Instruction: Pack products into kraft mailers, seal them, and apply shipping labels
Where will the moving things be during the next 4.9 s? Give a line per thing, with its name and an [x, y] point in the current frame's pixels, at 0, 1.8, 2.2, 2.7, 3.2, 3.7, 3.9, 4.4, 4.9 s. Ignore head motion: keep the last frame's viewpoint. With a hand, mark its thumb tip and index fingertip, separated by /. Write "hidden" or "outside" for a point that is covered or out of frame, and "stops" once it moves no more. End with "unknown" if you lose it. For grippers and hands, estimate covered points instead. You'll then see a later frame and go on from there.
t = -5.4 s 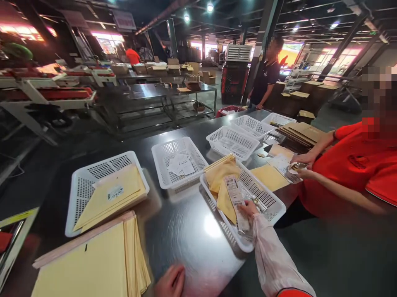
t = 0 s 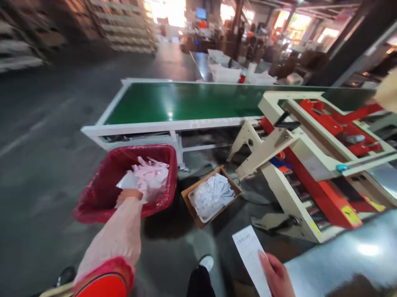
left hand: [138, 190]/[137, 192] outside outside outside unknown

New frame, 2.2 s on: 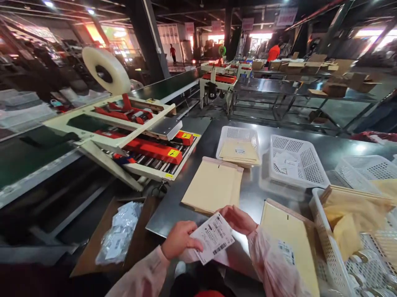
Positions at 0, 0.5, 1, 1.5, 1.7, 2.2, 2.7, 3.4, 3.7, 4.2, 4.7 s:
white shipping label strip: [213, 237] [184, 236] [187, 252] [202, 216] [211, 213] [281, 227] [302, 259] [256, 262] [231, 260] [212, 250] [202, 248]
left hand: [203, 241]/[193, 237] [170, 224]/[175, 222] [177, 221]/[184, 223] [195, 197]/[199, 201] [210, 194]/[208, 200] [290, 200]/[279, 203] unknown
right hand: [233, 205]/[223, 219] [187, 235]/[186, 222] [187, 231]/[199, 239] [206, 236]/[210, 234] [222, 237]/[222, 237] [295, 235]/[280, 242] [314, 238]/[303, 244] [247, 232]/[255, 232] [223, 232]/[231, 231] [213, 232]/[210, 222] [213, 230]/[216, 233]

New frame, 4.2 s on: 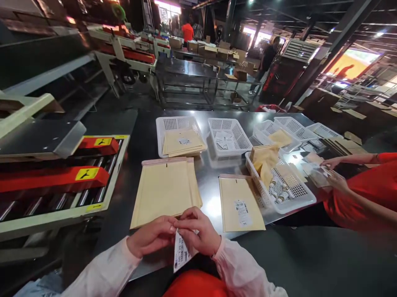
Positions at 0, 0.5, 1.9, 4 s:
white shipping label strip: [184, 250] [174, 254] [161, 239] [167, 231]
kraft mailer: [164, 191] [164, 191] [225, 209] [226, 206]
left hand: [178, 232]/[180, 231] [183, 235]/[184, 228] [146, 234]/[159, 228] [167, 235]/[173, 235]
right hand: [179, 233]/[172, 226] [180, 230]/[184, 230] [216, 192]/[221, 185] [221, 199]/[226, 189]

